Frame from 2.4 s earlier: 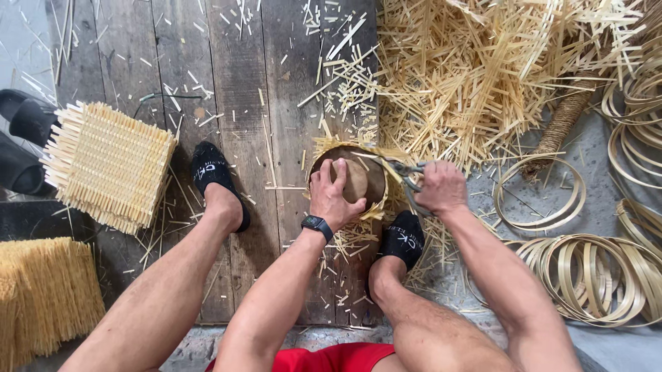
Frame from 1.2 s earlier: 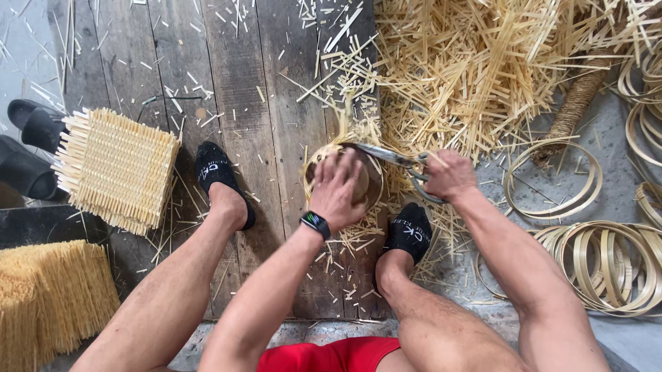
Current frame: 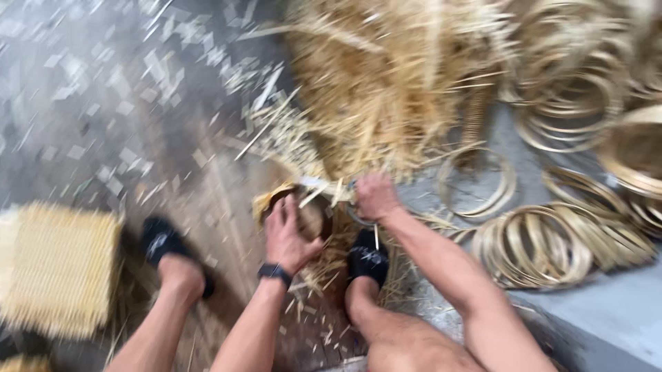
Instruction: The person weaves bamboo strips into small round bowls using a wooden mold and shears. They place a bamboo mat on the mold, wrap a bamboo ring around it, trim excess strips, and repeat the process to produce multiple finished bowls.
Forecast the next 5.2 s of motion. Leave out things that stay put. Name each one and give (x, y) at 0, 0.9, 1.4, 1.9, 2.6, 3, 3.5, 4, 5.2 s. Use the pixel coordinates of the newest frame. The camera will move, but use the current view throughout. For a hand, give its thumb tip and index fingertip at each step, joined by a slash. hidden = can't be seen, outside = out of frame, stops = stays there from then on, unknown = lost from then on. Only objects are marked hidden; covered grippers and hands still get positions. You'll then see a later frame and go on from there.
large metal shears: (339, 194) (345, 198) (337, 196) (333, 197) (386, 174) stops
round wooden mold: (302, 216) (305, 227) (302, 227) (309, 227) (303, 221) (303, 221) (303, 221) (303, 221) (286, 215)
small woven bamboo bowl: (297, 215) (299, 223) (297, 222) (302, 222) (300, 219) (305, 222) (308, 225) (304, 223) (292, 213)
left hand: (320, 241)/(289, 196) (321, 239)/(291, 200) (307, 250)/(308, 205) (319, 242)/(311, 201) (264, 184)/(260, 179) (299, 183)/(293, 180) (315, 183)/(307, 184) (268, 178)/(267, 179) (270, 227)/(269, 221)
right hand: (368, 193)/(368, 187) (356, 201)/(364, 191) (357, 206)/(364, 189) (365, 198)/(361, 179) (359, 193)/(360, 188) (325, 206)/(327, 200) (325, 207)/(329, 203) (328, 211)/(341, 201) (322, 210)/(338, 186)

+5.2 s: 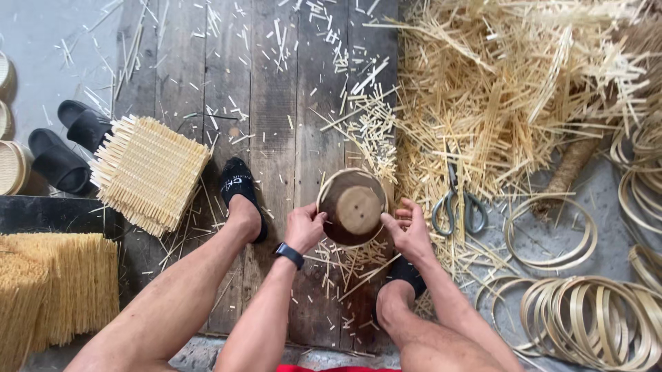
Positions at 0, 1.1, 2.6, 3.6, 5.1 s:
round wooden mold: (354, 208) (396, 229) hidden hidden hidden
small woven bamboo bowl: (353, 208) (275, 79) hidden hidden hidden
woven bamboo mat: (151, 172) (151, 172) (339, 186) (346, 209) (346, 209)
thin bamboo ring: (551, 231) (551, 231) (551, 231) (551, 231) (374, 258)
left hand: (329, 213)/(329, 207) (286, 154)/(295, 155) (325, 228)/(341, 219) (280, 205)/(261, 193) (345, 230)/(363, 227)
right hand: (383, 215)/(404, 198) (427, 228)/(409, 235) (405, 198)/(389, 199) (486, 237)/(505, 238) (402, 252)/(417, 242)

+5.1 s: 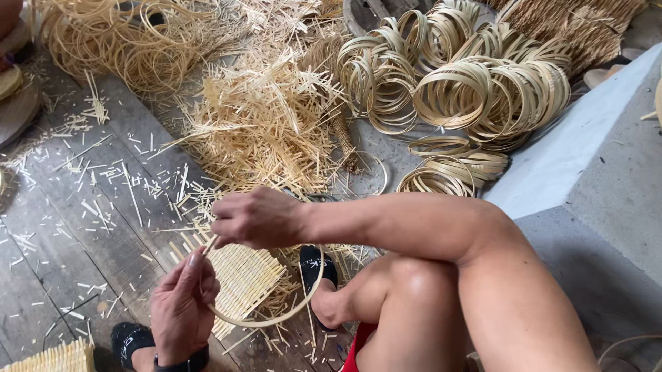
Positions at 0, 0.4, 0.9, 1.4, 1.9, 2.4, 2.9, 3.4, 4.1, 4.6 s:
woven bamboo mat: (240, 277) (240, 277) (240, 277) (240, 277) (240, 277) (240, 277) (240, 277) (240, 277) (234, 246) (237, 265)
thin bamboo ring: (263, 274) (253, 293) (185, 257) (245, 260) (231, 252) (251, 261) (254, 260) (255, 260) (259, 254) (260, 269)
left hand: (187, 262)/(202, 251) (145, 257)/(186, 283) (101, 282)/(128, 278) (168, 257)/(176, 267) (157, 269)/(164, 267) (204, 282)/(197, 282) (213, 285)/(206, 289) (211, 285)/(204, 288) (207, 235)/(209, 237) (211, 237)/(214, 240)
right hand: (219, 238)/(229, 227) (184, 296)/(198, 282) (207, 193)/(197, 206) (220, 210)/(236, 223) (233, 223)/(235, 221) (252, 236)/(249, 228) (258, 234)/(258, 230) (258, 234)/(260, 229) (243, 293)/(226, 276) (212, 231)/(213, 236)

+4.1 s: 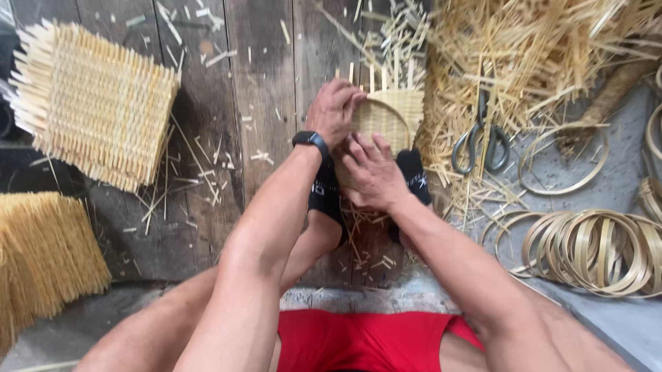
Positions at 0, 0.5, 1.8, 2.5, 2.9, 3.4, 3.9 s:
large metal shears: (481, 132) (481, 132) (457, 195) (464, 145) (460, 151) (449, 161) (423, 149)
woven bamboo mat: (381, 126) (364, 146) (366, 148) (369, 141) (362, 146) (358, 144) (371, 137)
thin bamboo ring: (373, 132) (364, 142) (367, 153) (369, 146) (361, 151) (357, 148) (372, 141)
left hand: (368, 89)/(364, 88) (362, 87)/(358, 89) (392, 165)/(358, 118) (392, 166)/(374, 117) (386, 176)/(358, 127) (384, 173)/(367, 128) (405, 149)/(349, 123)
right hand: (349, 181)/(346, 149) (373, 86)/(367, 91) (460, 207)/(467, 205) (451, 168)/(461, 173) (441, 176)/(443, 175) (434, 179)/(453, 188) (433, 173)/(457, 170)

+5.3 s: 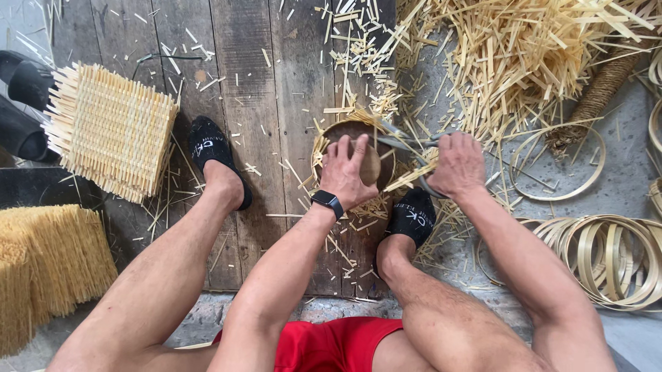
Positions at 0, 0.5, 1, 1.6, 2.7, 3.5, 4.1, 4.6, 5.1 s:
large metal shears: (414, 149) (399, 143) (399, 140) (407, 142) (397, 143) (453, 119) (459, 124) stops
round wooden mold: (357, 157) (355, 166) (355, 165) (350, 162) (352, 170) (354, 179) (354, 179) (354, 179) (351, 158)
woven bamboo mat: (356, 155) (353, 165) (354, 164) (350, 161) (352, 170) (350, 175) (356, 184) (354, 178) (352, 160)
thin bamboo ring: (356, 158) (353, 167) (354, 166) (350, 163) (352, 171) (350, 176) (356, 185) (354, 179) (352, 161)
left hand: (371, 189)/(365, 134) (358, 202)/(375, 149) (374, 188)/(353, 140) (367, 190)/(364, 145) (367, 193)/(369, 149) (360, 173)/(355, 134) (368, 144)/(360, 140) (322, 170)/(314, 166) (331, 185)/(333, 184)
right hand: (431, 165)/(448, 149) (432, 154)/(438, 145) (436, 151)/(440, 141) (428, 150)/(437, 143) (428, 157)/(436, 144) (454, 140)/(479, 131) (380, 172)/(386, 171) (409, 158)/(416, 151) (385, 176)/(385, 182)

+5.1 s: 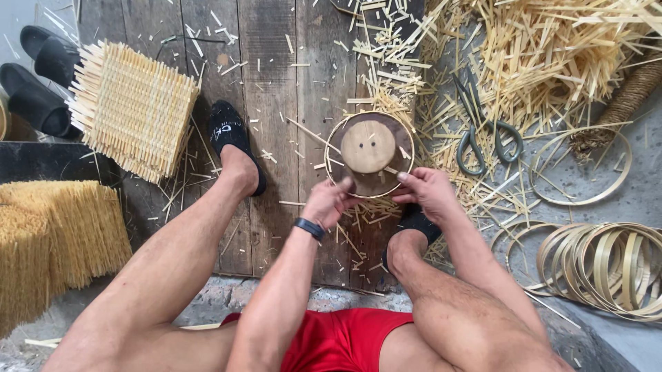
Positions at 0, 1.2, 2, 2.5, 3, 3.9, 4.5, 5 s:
round wooden mold: (369, 152) (431, 162) (356, 143) (357, 141) hidden hidden hidden hidden
woven bamboo mat: (369, 154) (314, 105) hidden hidden hidden hidden hidden hidden
thin bamboo ring: (369, 155) (314, 106) hidden hidden hidden hidden hidden hidden
woven bamboo mat: (134, 110) (134, 110) (121, 99) (78, 83) (347, 148) (353, 158) stops
thin bamboo ring: (580, 165) (580, 165) (580, 165) (580, 165) (580, 165) (597, 167) (418, 182) (354, 137)
left hand: (346, 178)/(348, 177) (299, 122)/(304, 132) (205, 105)/(179, 85) (109, 89)/(88, 66) (336, 182)/(325, 152) (267, 130)/(247, 118) (357, 118)/(360, 141) (284, 78)/(297, 108)
right hand: (401, 172)/(400, 178) (457, 174)/(437, 158) (391, 163)/(386, 173) (406, 156)/(397, 159) (392, 147)/(395, 143) (553, 188)/(551, 185) (498, 113)/(481, 152) (398, 172)/(406, 130)

